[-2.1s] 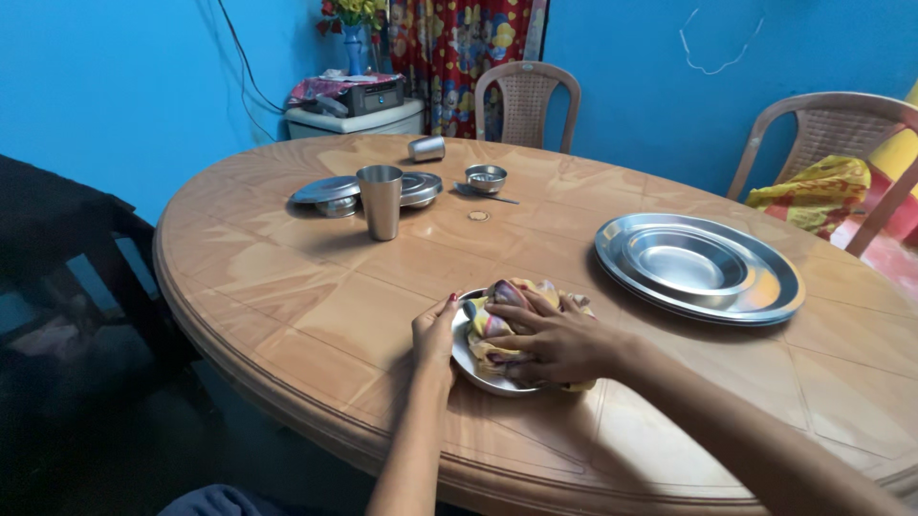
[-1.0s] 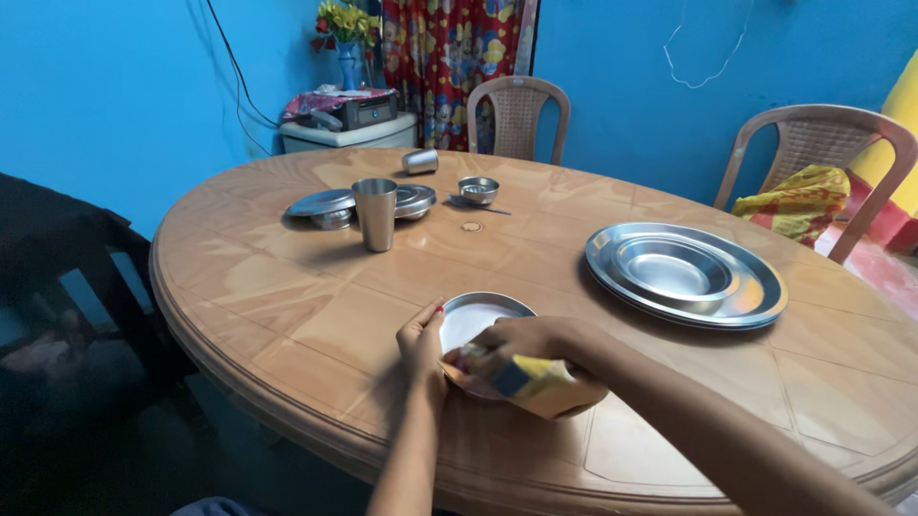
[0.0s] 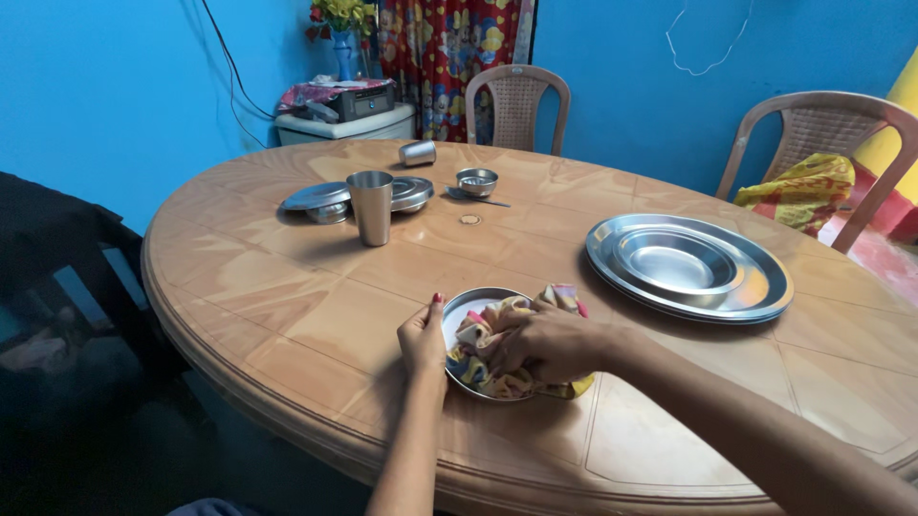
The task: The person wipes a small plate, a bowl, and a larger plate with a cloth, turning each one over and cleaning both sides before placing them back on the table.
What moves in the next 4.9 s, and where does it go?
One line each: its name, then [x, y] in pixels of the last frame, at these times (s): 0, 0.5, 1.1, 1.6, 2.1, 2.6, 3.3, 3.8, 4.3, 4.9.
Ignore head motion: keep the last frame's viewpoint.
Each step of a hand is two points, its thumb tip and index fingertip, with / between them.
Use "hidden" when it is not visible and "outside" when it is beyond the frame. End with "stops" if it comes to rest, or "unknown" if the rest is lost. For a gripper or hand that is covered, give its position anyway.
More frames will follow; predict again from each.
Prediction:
multicolored cloth: [514, 341] [517, 334] [517, 378] [503, 332] [509, 357] [523, 326] [528, 345] [536, 345] [517, 352] [604, 312]
left hand: [437, 296]/[448, 298] [447, 297]/[445, 293] [435, 303]/[438, 295] [422, 291]/[439, 294] [426, 291]/[438, 298] [448, 302]/[443, 299] [439, 305]/[437, 300] [442, 306]/[435, 295] [434, 306]/[434, 297] [462, 310]/[451, 300]
right hand: [531, 384]/[500, 382] [472, 351]/[481, 314] [482, 362]/[491, 358] [490, 329]/[485, 292] [513, 374]/[474, 371] [479, 347]/[470, 306] [488, 381]/[476, 369] [485, 355]/[509, 322] [493, 367]/[467, 348] [569, 332]/[554, 320]

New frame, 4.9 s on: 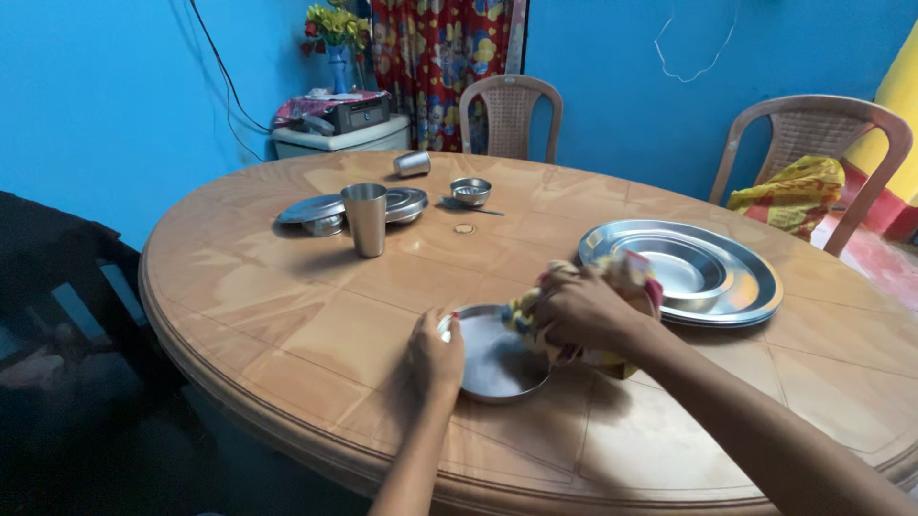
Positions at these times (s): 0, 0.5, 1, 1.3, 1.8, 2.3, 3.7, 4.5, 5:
multicolored cloth: [591, 315] [609, 298] [533, 305] [530, 309] [554, 337] [544, 311] [534, 303] [530, 306] [481, 328]
small steel plate with upright rim: [496, 353] [503, 344] [502, 318] [501, 302] [485, 317] [501, 326] [492, 318] [474, 310] [441, 318]
left hand: [452, 317]/[441, 307] [542, 391]/[532, 384] [503, 285]/[497, 289] [497, 282]/[495, 283] [409, 288]/[432, 316] [472, 255]/[471, 281] [459, 264]/[464, 286] [408, 284]/[430, 308] [378, 317]/[401, 310]
right hand: [557, 336]/[542, 324] [613, 276]/[590, 275] [507, 266]/[503, 233] [506, 254]/[518, 255] [545, 282]/[541, 283] [476, 255]/[514, 271] [466, 253]/[499, 262] [532, 258]/[534, 268] [435, 360]/[436, 295]

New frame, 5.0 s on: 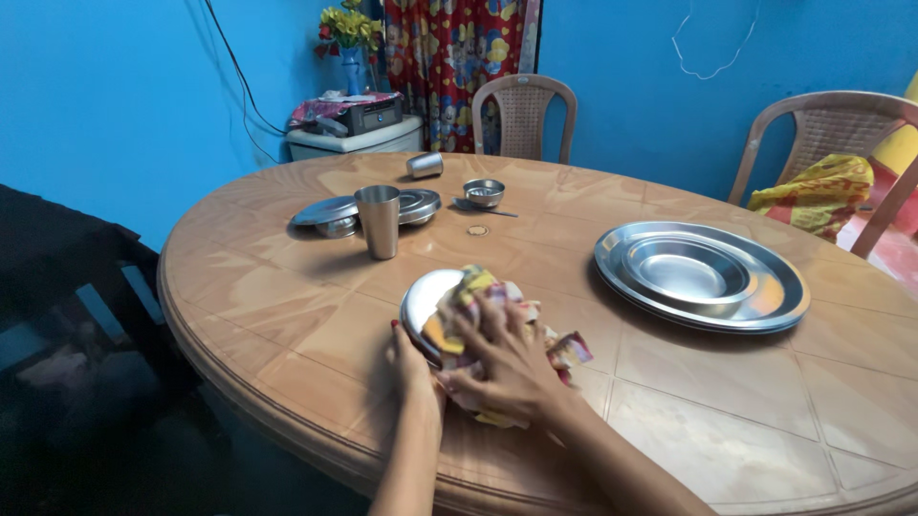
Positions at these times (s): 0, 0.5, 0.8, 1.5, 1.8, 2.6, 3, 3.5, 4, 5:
multicolored cloth: [499, 337] [462, 324] [503, 312] [549, 327] [562, 329] [498, 339] [491, 319] [501, 348] [482, 336] [482, 336]
small steel plate with upright rim: [456, 325] [450, 332] [466, 320] [474, 316] [483, 327] [484, 333] [476, 329] [477, 333] [475, 329] [478, 341]
left hand: [393, 324]/[416, 316] [408, 319]/[432, 302] [403, 319]/[425, 306] [399, 316]/[451, 313] [435, 315]/[463, 303] [431, 306]/[436, 291] [425, 308]/[433, 298] [422, 310]/[427, 297] [418, 315]/[427, 305] [409, 312]/[432, 307]
right hand: [453, 369]/[454, 304] [421, 330]/[407, 299] [465, 285]/[468, 257] [510, 297]/[519, 282] [524, 311]/[545, 296] [516, 390]/[474, 337] [466, 351]/[446, 335] [476, 351]/[494, 329] [451, 351]/[448, 338] [454, 345]/[443, 321]

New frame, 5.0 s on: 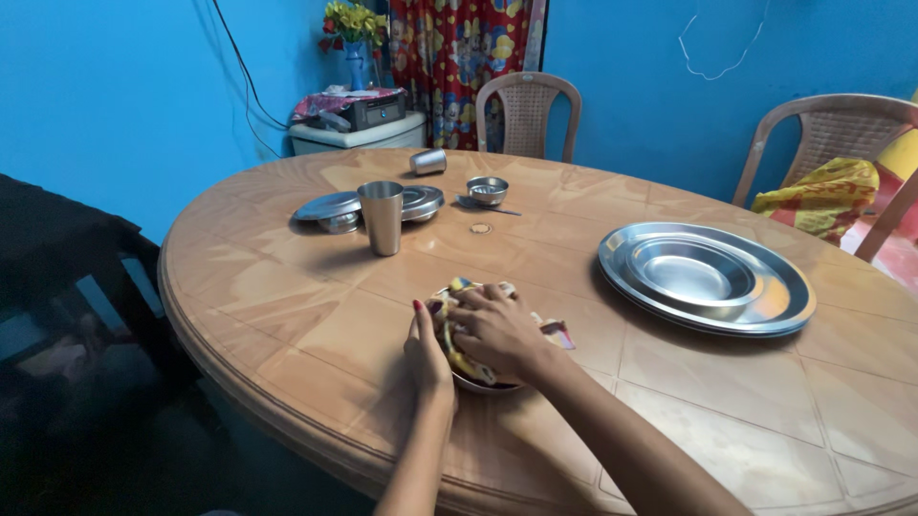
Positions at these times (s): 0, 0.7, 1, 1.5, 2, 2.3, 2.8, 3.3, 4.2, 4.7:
multicolored cloth: [485, 333] [489, 339] [497, 348] [518, 312] [493, 336] [490, 317] [486, 325] [562, 281] [542, 284] [545, 291]
small steel plate with upright rim: [480, 338] [479, 339] [474, 338] [481, 339] [476, 333] [480, 339] [483, 329] [464, 216] [678, 258] [676, 253]
left hand: [413, 307]/[434, 303] [419, 312]/[434, 304] [418, 315]/[426, 304] [427, 311]/[436, 301] [414, 306]/[433, 300] [428, 310]/[436, 297] [427, 313]/[430, 298] [405, 226]/[397, 221] [628, 252]/[622, 236] [476, 187]/[467, 164]
right hand: [457, 341]/[446, 317] [460, 345]/[449, 329] [493, 369]/[459, 366] [525, 354]/[487, 334] [486, 382]/[452, 365] [458, 338]/[445, 310] [463, 354]/[454, 325] [598, 251]/[561, 246] [587, 280]/[557, 276] [582, 279]/[556, 276]

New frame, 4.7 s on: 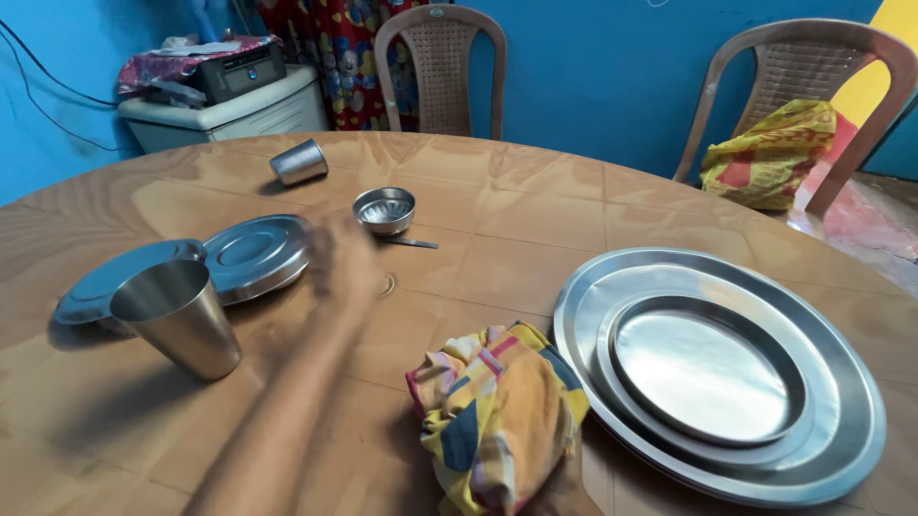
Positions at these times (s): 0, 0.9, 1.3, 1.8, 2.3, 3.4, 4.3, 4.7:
multicolored cloth: [496, 413] [504, 401] [503, 400] [506, 402] [554, 379] [369, 391] [353, 406] [396, 438]
ringed steel lid-like plate: [251, 254] [263, 248] [269, 242] [335, 192] [369, 391] [343, 450] [345, 468] [325, 456]
left hand: [367, 247]/[348, 208] [293, 269]/[288, 234] [297, 246]/[290, 218] [307, 212]/[302, 216] [278, 391]/[285, 384] [245, 415]/[302, 363] [248, 437]/[313, 390] [241, 439]/[300, 397]
right hand: [552, 391]/[511, 378] [548, 393]/[515, 382] [551, 389]/[519, 377] [553, 378]/[523, 363] [607, 364]/[575, 333] [348, 438]/[333, 367] [354, 497]/[300, 456] [393, 471]/[375, 393]

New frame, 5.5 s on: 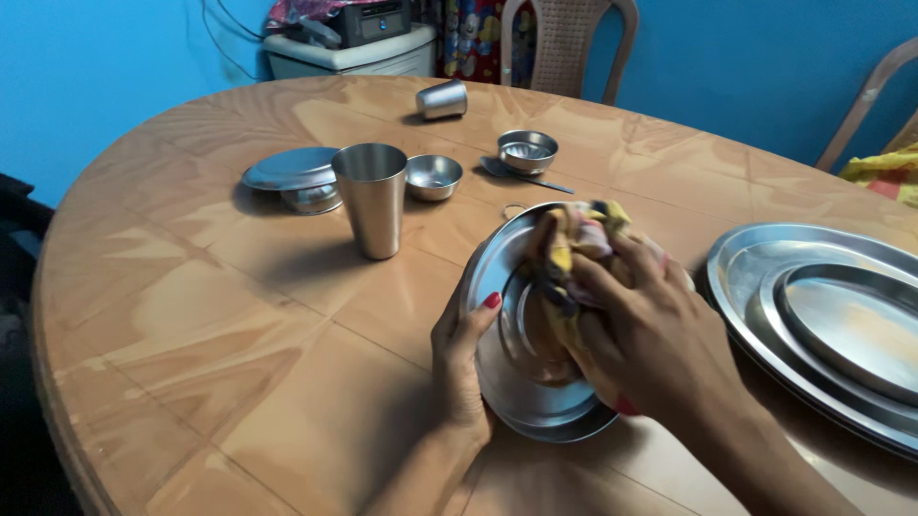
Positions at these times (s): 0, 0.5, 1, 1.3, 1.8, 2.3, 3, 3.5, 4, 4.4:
multicolored cloth: [595, 287] [529, 394] [549, 283] [541, 290] [516, 304] [588, 292] [579, 253] [523, 314] [543, 304] [633, 240]
ringed steel lid-like plate: [552, 324] [534, 311] [534, 308] [536, 308] [543, 301] [548, 311] [557, 320] [542, 306] [522, 284] [572, 295]
left hand: [491, 300]/[499, 279] [442, 287]/[487, 276] [462, 281]/[501, 268] [459, 282]/[499, 263] [430, 277]/[507, 267] [491, 298]/[514, 283] [500, 296]/[522, 277] [451, 283]/[512, 269] [472, 271]/[478, 228] [571, 313]/[508, 232]
right hand: [568, 319]/[562, 257] [539, 424]/[513, 403] [527, 358]/[510, 299] [547, 358]/[537, 283] [517, 396]/[473, 341] [566, 341]/[571, 262] [570, 311]/[564, 272] [523, 388]/[534, 309] [564, 402]/[542, 303] [675, 348]/[633, 233]

